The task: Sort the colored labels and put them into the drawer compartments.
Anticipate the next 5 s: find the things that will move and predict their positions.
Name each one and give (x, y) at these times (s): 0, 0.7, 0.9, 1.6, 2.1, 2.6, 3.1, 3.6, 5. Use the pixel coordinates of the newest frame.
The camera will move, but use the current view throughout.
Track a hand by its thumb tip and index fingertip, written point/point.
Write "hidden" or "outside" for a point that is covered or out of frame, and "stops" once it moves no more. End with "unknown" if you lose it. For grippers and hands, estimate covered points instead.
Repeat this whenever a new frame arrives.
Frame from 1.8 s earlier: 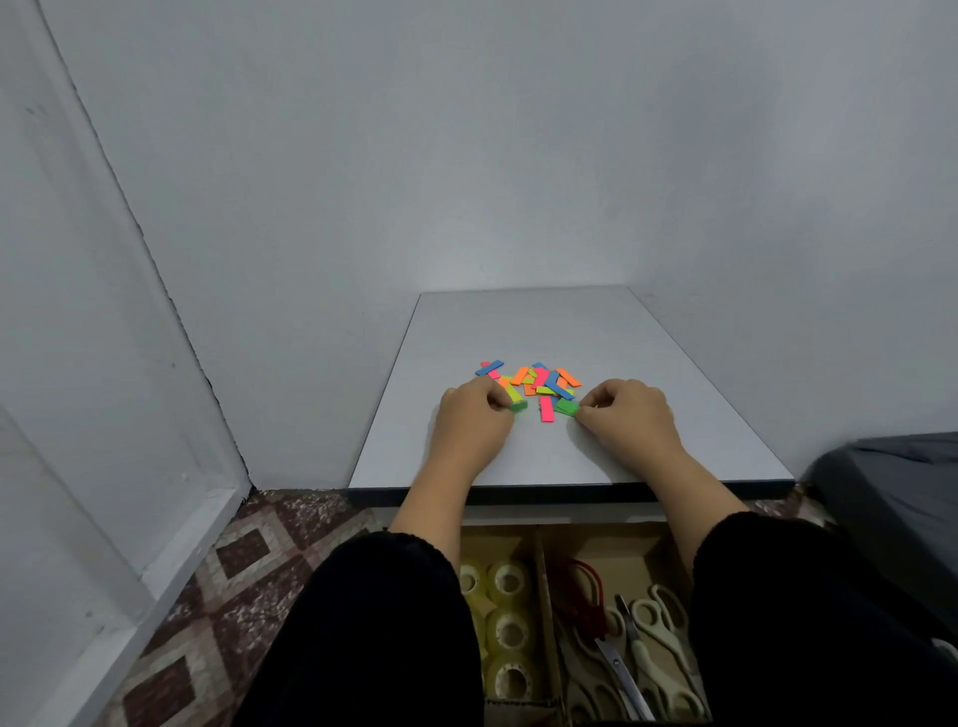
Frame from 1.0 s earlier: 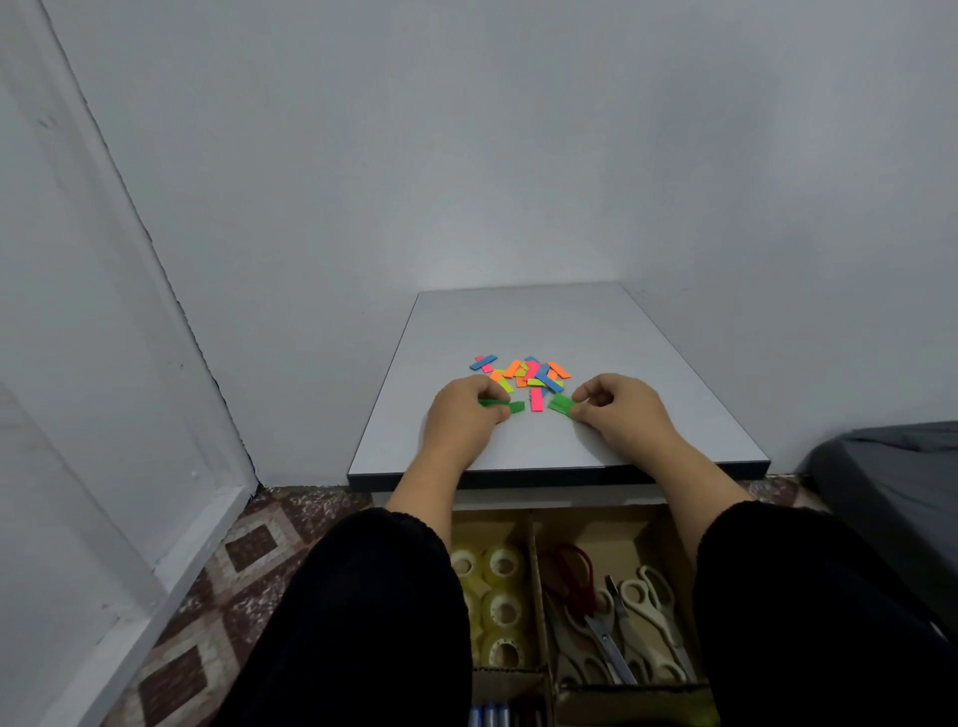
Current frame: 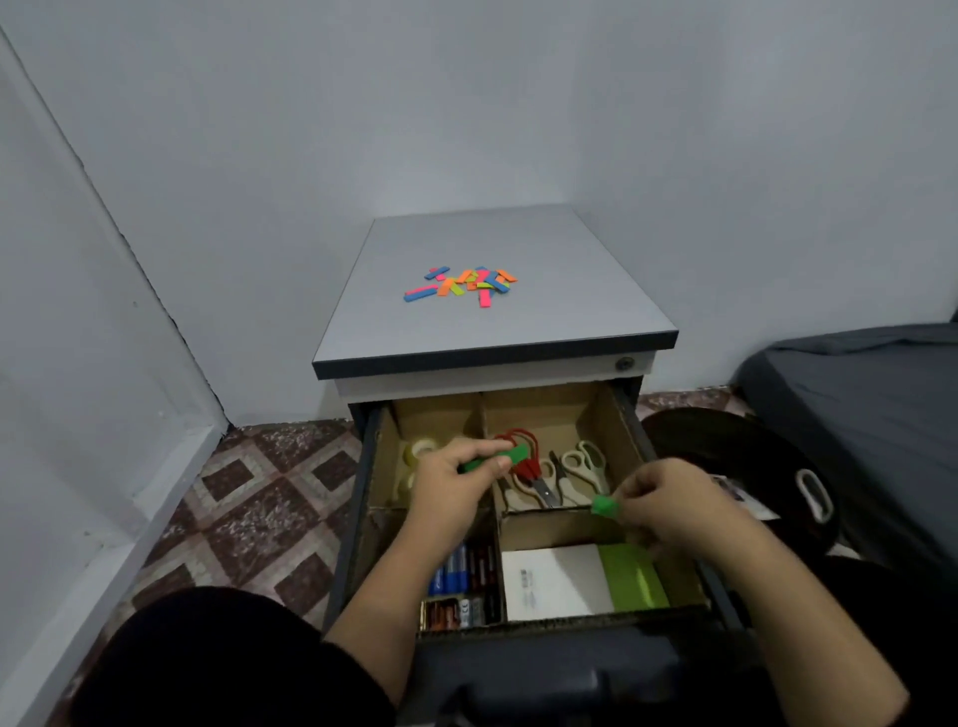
green labels: (605, 507) hidden hidden (635, 588) (635, 588) hidden hidden hidden hidden
green labels: (501, 457) (503, 456) (506, 457) (604, 545) (643, 556) hidden hidden hidden hidden
green label: hidden hidden hidden hidden hidden hidden hidden (601, 560) (518, 576)
left hand: (505, 459)/(512, 438) (508, 457)/(513, 439) (510, 459)/(516, 442) (604, 540)/(617, 532) (631, 567)/(633, 569) (475, 498)/(498, 486) (459, 487)/(475, 477) stops
right hand: (614, 507)/(613, 510) (634, 559)/(632, 562) (617, 575)/(615, 582) (664, 502)/(643, 501) (666, 491)/(648, 483) (627, 557)/(622, 557) (622, 543)/(627, 556) (613, 556)/(601, 558) (526, 589)/(509, 550)

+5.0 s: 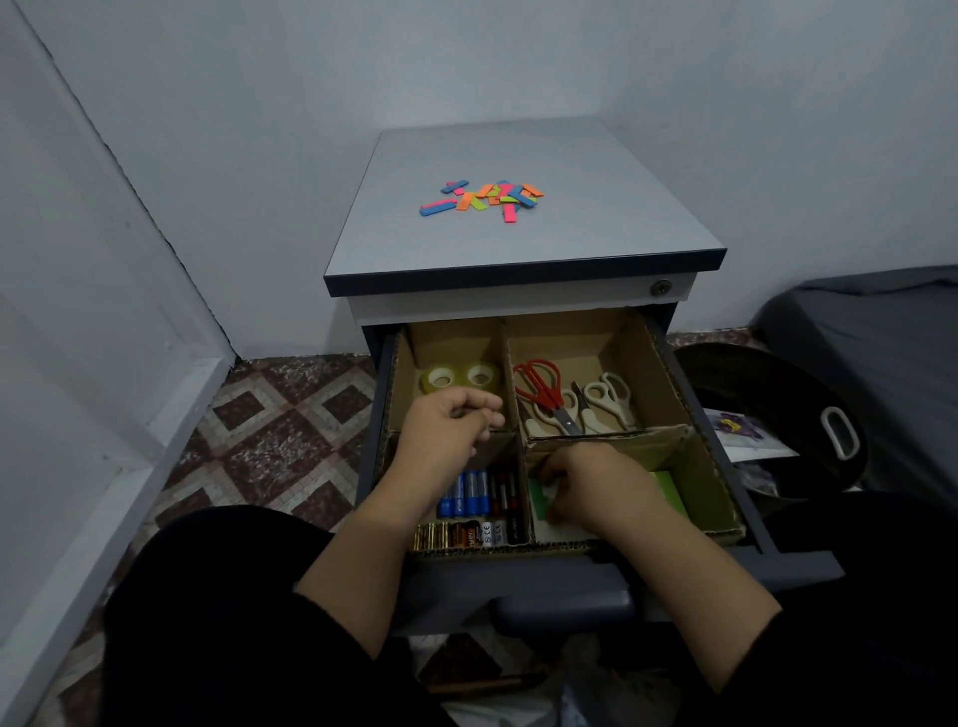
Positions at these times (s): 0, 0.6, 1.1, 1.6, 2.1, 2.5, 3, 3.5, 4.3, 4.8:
green label: hidden hidden hidden hidden (599, 503) (556, 504) (552, 499) stops
right hand: (548, 511)/(529, 474) (541, 500)/(533, 478) (657, 477)/(651, 485) (642, 479)/(644, 486) (616, 517)/(587, 485) (572, 510)/(556, 475) (560, 502)/(538, 480) (549, 493)/(538, 477) (641, 468)/(637, 473) (658, 480)/(652, 479)

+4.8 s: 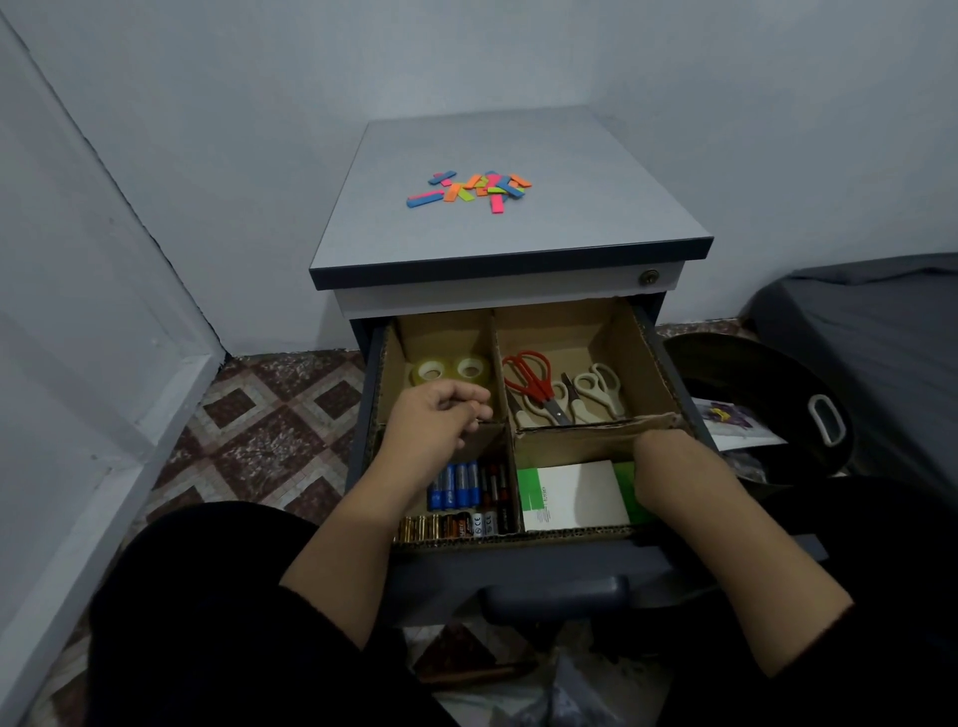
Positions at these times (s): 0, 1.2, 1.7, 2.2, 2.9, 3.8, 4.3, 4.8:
green label: hidden (608, 477) (577, 489) (554, 489) stops
right hand: (647, 468)/(642, 468) (619, 473)/(623, 479) (582, 485)/(562, 464) (563, 489)/(549, 466) (553, 491)/(546, 470) (640, 483)/(635, 470) (638, 473)/(633, 465) (641, 467)/(643, 465)

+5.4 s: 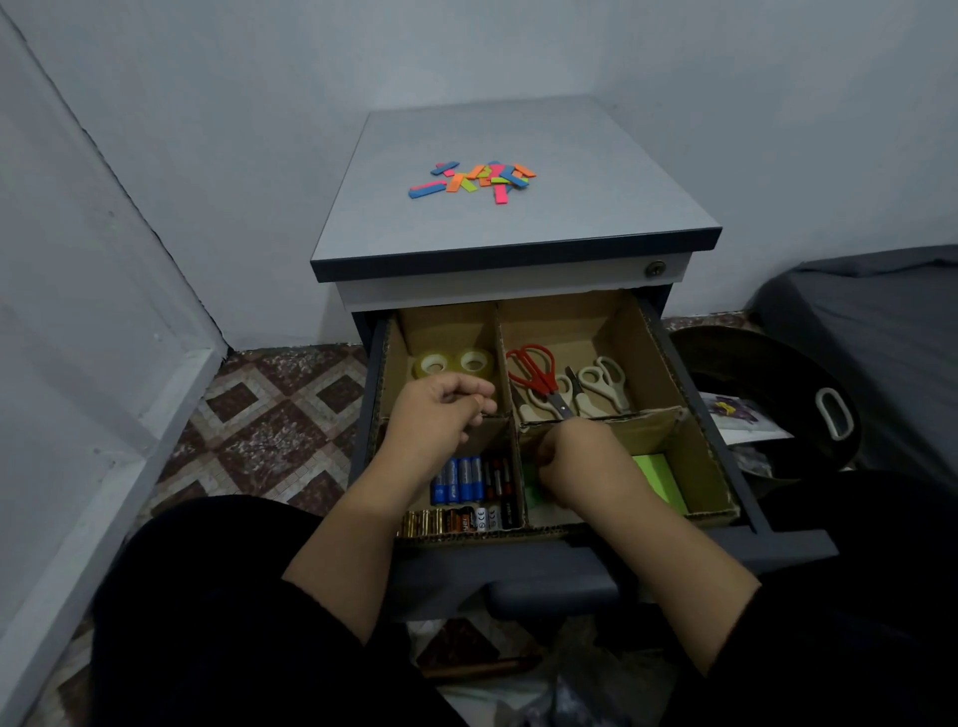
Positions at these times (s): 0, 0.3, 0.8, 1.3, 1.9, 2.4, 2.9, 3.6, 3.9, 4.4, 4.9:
right hand: (553, 466)/(541, 473) (551, 493)/(528, 457) (539, 491)/(522, 456) (636, 475)/(634, 469) (646, 473)/(637, 466) (650, 480)/(645, 467) (549, 471)/(547, 473) (543, 507)/(526, 461) (541, 509)/(530, 458) (556, 498)/(543, 454) (545, 506)/(548, 462)

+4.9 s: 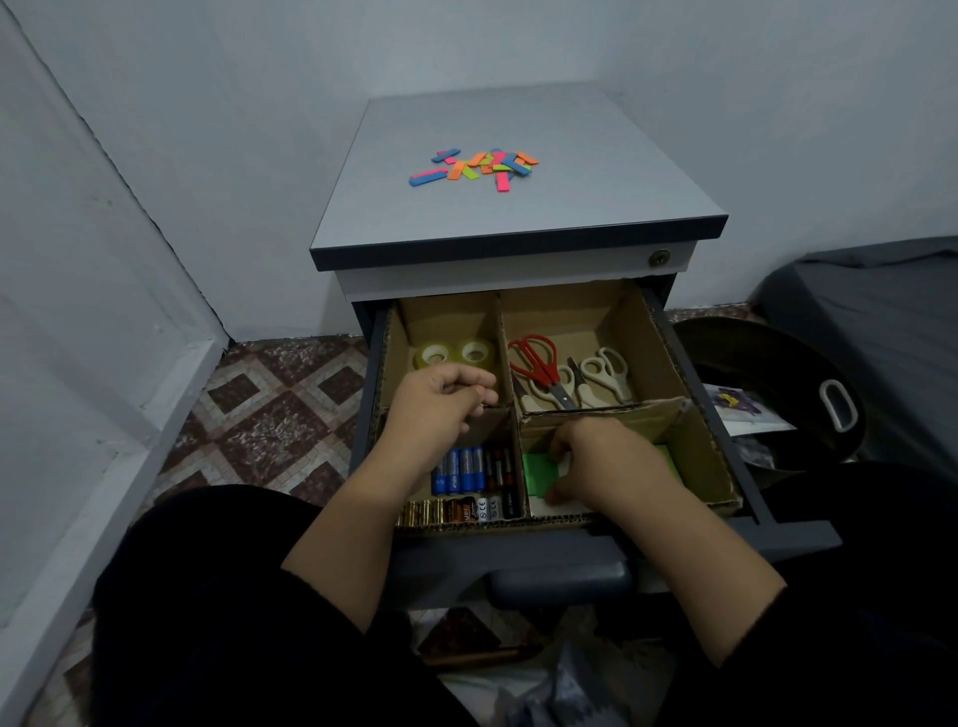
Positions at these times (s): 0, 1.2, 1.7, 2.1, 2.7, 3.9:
right hand: (546, 497)/(550, 454) (554, 487)/(538, 450) (559, 482)/(545, 451) (552, 483)/(535, 452) (540, 495)/(516, 456) (536, 460)/(524, 461)

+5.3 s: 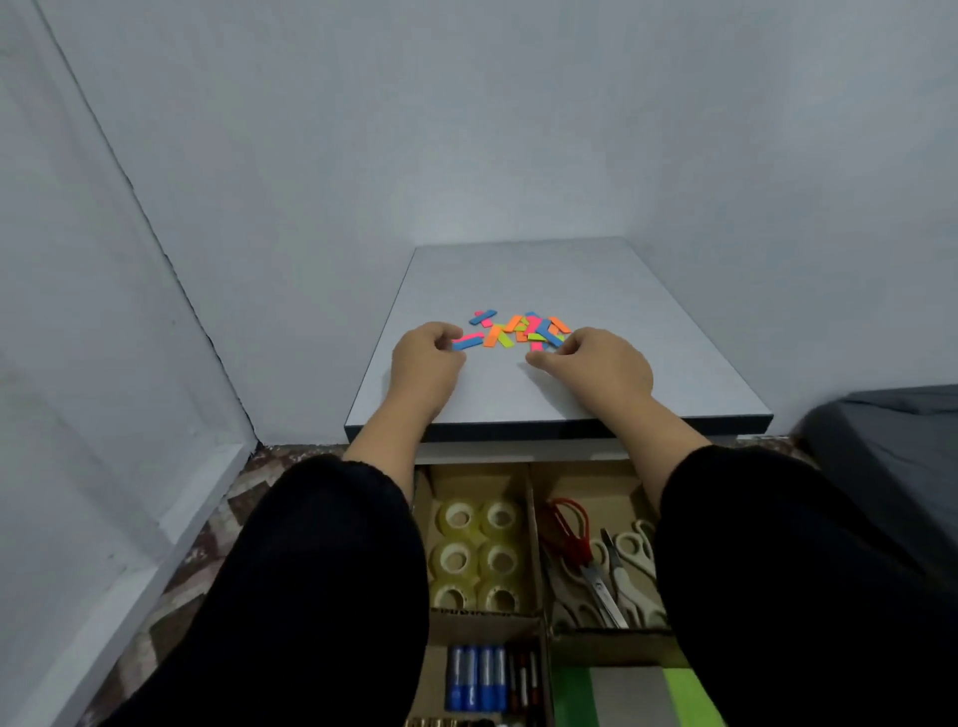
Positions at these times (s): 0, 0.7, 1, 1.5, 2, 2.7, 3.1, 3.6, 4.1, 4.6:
pink label: (536, 348) (513, 371) (518, 377) stops
pink label: (469, 337) (504, 341) (509, 362) stops
pink label: (488, 324) (488, 324) (488, 324) (486, 322) (485, 321) (487, 312) (512, 361) stops
pink label: (533, 324) (533, 324) (533, 324) (533, 324) (533, 324) (533, 324) (533, 324) (528, 302) (513, 356) (513, 356)
left hand: (451, 352)/(457, 331) (481, 344)/(488, 347) (470, 336)/(473, 348) (480, 305)/(476, 311) (461, 313)/(460, 316) (467, 317)/(465, 315) (504, 337)/(502, 339) (510, 314)/(510, 319) (507, 314)/(534, 306) (497, 303)/(509, 305)
right hand: (532, 348)/(560, 361) (528, 368)/(533, 371) (553, 345)/(549, 358) (559, 338)/(551, 353) (562, 338)/(554, 354) (559, 337)/(553, 353) (558, 335)/(550, 351) (560, 338)/(553, 353) stops

